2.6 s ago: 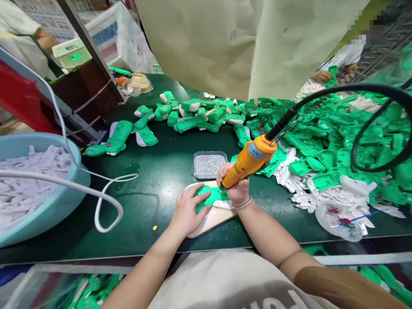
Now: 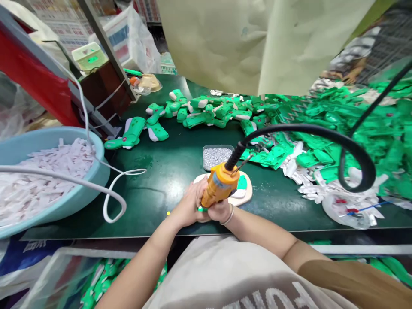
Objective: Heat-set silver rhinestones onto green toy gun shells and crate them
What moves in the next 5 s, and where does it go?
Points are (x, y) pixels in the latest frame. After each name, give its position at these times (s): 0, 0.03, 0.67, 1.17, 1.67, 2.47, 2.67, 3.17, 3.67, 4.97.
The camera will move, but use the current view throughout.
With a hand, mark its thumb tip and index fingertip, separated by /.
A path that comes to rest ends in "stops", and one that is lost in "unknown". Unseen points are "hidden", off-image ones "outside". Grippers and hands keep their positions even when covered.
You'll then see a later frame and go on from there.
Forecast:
orange corded electric hand tool: (219, 185) (225, 181) (352, 111) stops
green and white toy gun shell: hidden hidden hidden hidden (331, 235) (222, 183) (219, 185) stops
right hand: (218, 204)/(201, 200) (226, 200)/(206, 196) unknown

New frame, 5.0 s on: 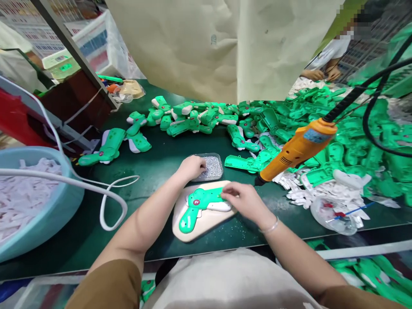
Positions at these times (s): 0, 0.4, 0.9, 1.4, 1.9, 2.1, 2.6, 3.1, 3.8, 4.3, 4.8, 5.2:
left hand: (204, 168)/(205, 170) (203, 164)/(202, 170) (199, 168)/(205, 166) (195, 198)/(195, 200) (192, 201)/(193, 198) (195, 193)/(197, 188) (203, 167)/(206, 169) (184, 209)/(186, 212) (189, 229)/(190, 225) (181, 226)/(181, 220) (178, 222)/(180, 219) (180, 219)/(182, 217)
right hand: (223, 190)/(219, 190) (230, 204)/(226, 207) (230, 197)/(226, 200) (211, 165)/(208, 167) (213, 169)/(211, 171) (219, 176)/(213, 178) (212, 205)/(211, 209) (215, 166)/(215, 167) (211, 166)/(210, 168) (214, 165)/(210, 166) (192, 210)/(194, 212) (234, 199)/(233, 192)

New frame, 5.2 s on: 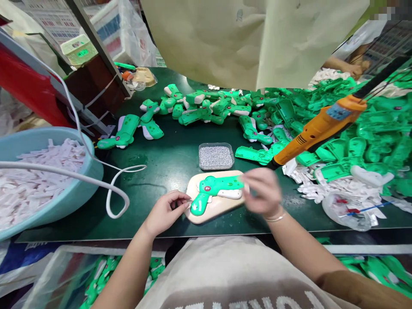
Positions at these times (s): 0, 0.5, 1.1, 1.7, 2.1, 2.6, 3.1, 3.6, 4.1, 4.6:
orange corded electric hand tool: (319, 130) (289, 140) (270, 144) (267, 145) (271, 144) (284, 132) (272, 170) (249, 146) (247, 155) (253, 169)
left hand: (189, 201)/(191, 200) (222, 188)/(228, 178) (222, 189)/(227, 179) (222, 189)/(228, 178) (221, 189)/(228, 179) (222, 190)/(228, 179) (222, 191)/(228, 178) (217, 192)/(220, 179) stops
right hand: (245, 184)/(244, 177) (279, 162)/(259, 150) (262, 161)/(246, 159) (263, 160)/(245, 159) (267, 161)/(248, 158) (280, 155)/(256, 147) (270, 188)/(245, 180) (253, 161)/(227, 161) (242, 165)/(222, 168) (247, 184)/(225, 184)

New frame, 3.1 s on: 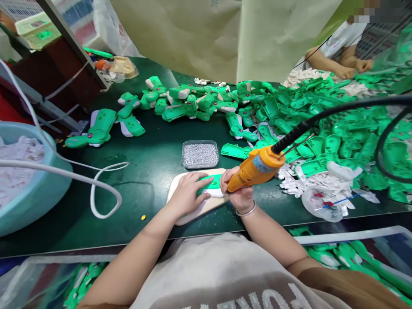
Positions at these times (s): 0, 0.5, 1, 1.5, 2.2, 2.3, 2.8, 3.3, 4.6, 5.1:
orange corded electric hand tool: (255, 170) (223, 145) (216, 151) (221, 171) (175, 157) (181, 152) (177, 172) (172, 204) (323, 118) (323, 118)
green and white toy gun shell: (206, 184) (201, 187) (200, 187) (199, 188) (194, 191) (195, 191) (191, 192) (192, 185) hidden hidden
left hand: (207, 192)/(213, 178) (202, 193)/(205, 180) (202, 194)/(206, 181) (202, 194)/(205, 182) (189, 202)/(186, 182) (189, 203)/(186, 181) (185, 216)/(190, 181) (185, 212)/(191, 185) unknown
right hand: (249, 190)/(227, 182) (232, 163)/(208, 162) (221, 166)/(204, 169) (225, 188)/(206, 186) (194, 172)/(180, 174) (200, 174)/(181, 175) (198, 192)/(179, 191) (189, 213)/(170, 211) unknown

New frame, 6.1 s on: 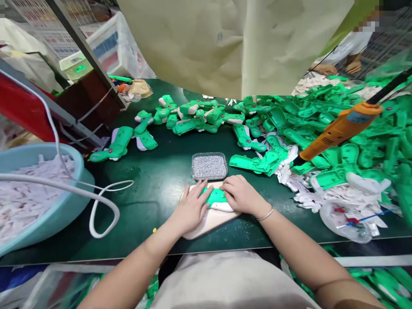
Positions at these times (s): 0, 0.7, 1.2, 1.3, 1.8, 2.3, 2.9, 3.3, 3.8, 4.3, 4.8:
left hand: (205, 204)/(212, 190) (206, 167)/(208, 168) (206, 168)/(209, 169) (207, 175)/(209, 176) (214, 194)/(216, 198) (207, 166)/(209, 166) (205, 170)/(210, 170) (217, 203)/(218, 205) (213, 191)/(218, 190) (208, 167)/(210, 170) (208, 160)/(208, 161)
right hand: (224, 191)/(220, 193) (217, 165)/(212, 167) (229, 175)/(223, 176) (233, 182)/(231, 184) (235, 185)/(231, 189) (219, 162)/(217, 164) (225, 174)/(221, 173) (234, 204)/(231, 208) (234, 203)/(229, 206) (215, 165)/(214, 168) (215, 169)/(208, 169)

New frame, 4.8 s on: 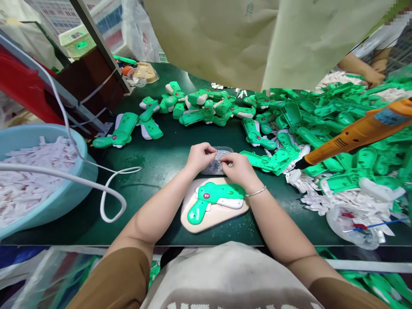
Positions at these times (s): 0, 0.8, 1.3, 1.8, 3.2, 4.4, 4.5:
orange corded electric hand tool: (360, 133) (360, 133) (328, 139) (301, 153) (287, 161) (260, 173) (248, 168)
left hand: (214, 153)/(215, 154) (201, 203)/(203, 203) (201, 205)/(203, 201) (218, 161)/(219, 161) (209, 177)/(207, 177) (194, 216)/(197, 208) (197, 207)/(199, 196)
right hand: (222, 163)/(214, 163) (236, 178)/(230, 181) (292, 154)/(288, 140) (289, 178)/(260, 165) (280, 188)/(243, 175) (260, 198)/(226, 183) (249, 193)/(218, 178)

